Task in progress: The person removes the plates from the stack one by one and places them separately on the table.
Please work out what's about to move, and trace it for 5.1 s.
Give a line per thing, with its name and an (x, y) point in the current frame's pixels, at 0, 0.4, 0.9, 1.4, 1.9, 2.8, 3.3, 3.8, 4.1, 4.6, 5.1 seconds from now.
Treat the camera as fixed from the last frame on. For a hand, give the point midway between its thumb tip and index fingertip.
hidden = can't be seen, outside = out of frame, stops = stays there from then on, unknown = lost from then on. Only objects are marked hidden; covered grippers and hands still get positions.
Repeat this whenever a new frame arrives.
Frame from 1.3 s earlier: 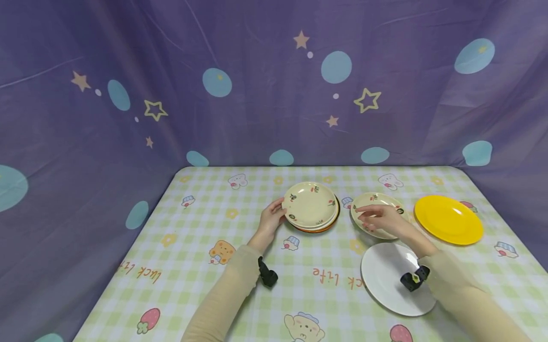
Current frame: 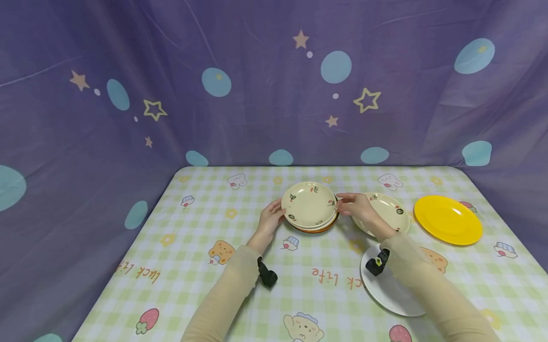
cream floral plate: (309, 203) (309, 203) (310, 203) (315, 205) (321, 207) (340, 212) (352, 216) (365, 221) (371, 224) (385, 229) (400, 237)
right hand: (332, 200) (329, 201) (330, 200) (335, 200) (342, 200) (361, 204) (373, 206) (384, 211) (391, 213) (403, 218) (415, 224)

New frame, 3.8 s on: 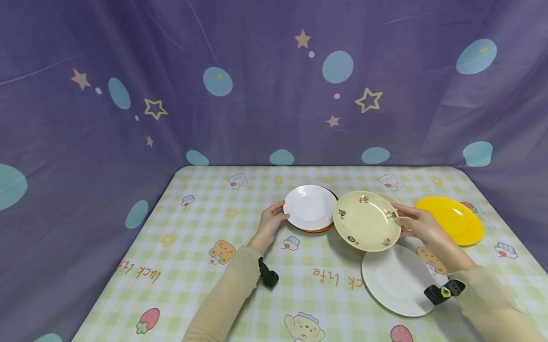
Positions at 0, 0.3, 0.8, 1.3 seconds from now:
cream floral plate: (366, 221) (373, 224) (386, 229) (401, 237)
right hand: (386, 211) (392, 213) (404, 218) (416, 224)

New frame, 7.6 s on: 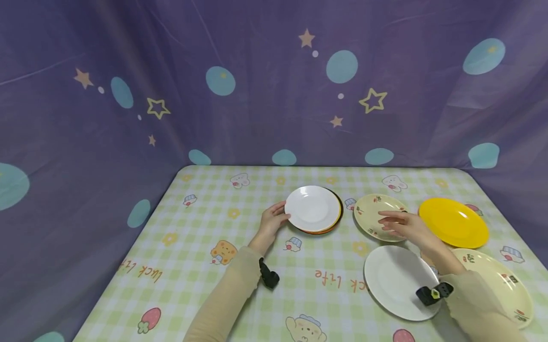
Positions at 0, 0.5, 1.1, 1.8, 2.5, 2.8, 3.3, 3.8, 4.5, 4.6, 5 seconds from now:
small white plate: (313, 208) (313, 208) (311, 209) (311, 209) (308, 209) (305, 210) (299, 209) (291, 206) (273, 201) (271, 201) (263, 203)
left hand: (282, 209) (282, 209) (280, 209) (280, 210) (276, 210) (274, 209) (268, 206) (260, 204) (242, 202) (240, 202) (232, 204)
right hand: (376, 218) (349, 211) (338, 205) (333, 206) stops

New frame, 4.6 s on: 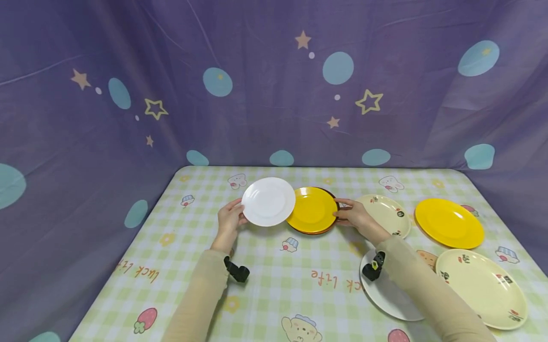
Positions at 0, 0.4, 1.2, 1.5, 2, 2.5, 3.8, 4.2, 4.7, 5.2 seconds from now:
small white plate: (268, 201) (260, 203) (254, 208) (253, 210) (254, 212) stops
left hand: (237, 203) (230, 204) (223, 208) (222, 209) (222, 211) (221, 213) (234, 199) (250, 201) (265, 203) (272, 207)

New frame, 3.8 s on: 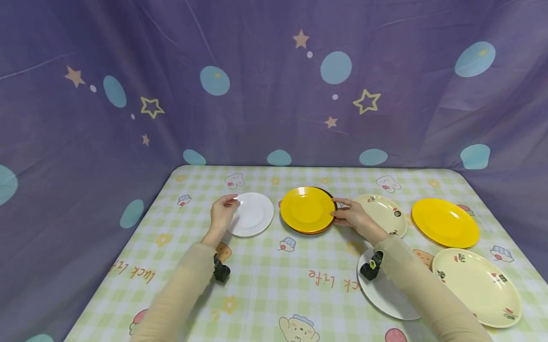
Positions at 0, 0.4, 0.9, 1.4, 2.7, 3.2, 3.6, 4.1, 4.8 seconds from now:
left hand: (231, 199) (247, 200) (263, 203) (270, 206) (277, 209) (277, 209) (277, 209) (273, 208) (270, 208)

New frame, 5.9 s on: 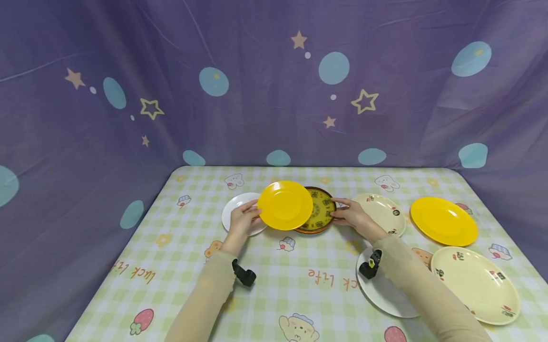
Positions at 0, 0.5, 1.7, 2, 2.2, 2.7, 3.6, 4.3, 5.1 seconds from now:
small yellow plate: (285, 205) (271, 204) (235, 204) (227, 203) (222, 204) (206, 207) (189, 211) (191, 217) (192, 218)
left hand: (253, 206) (239, 207) (203, 209) (196, 209) (190, 210) (176, 213) (158, 220) (159, 223) (161, 224)

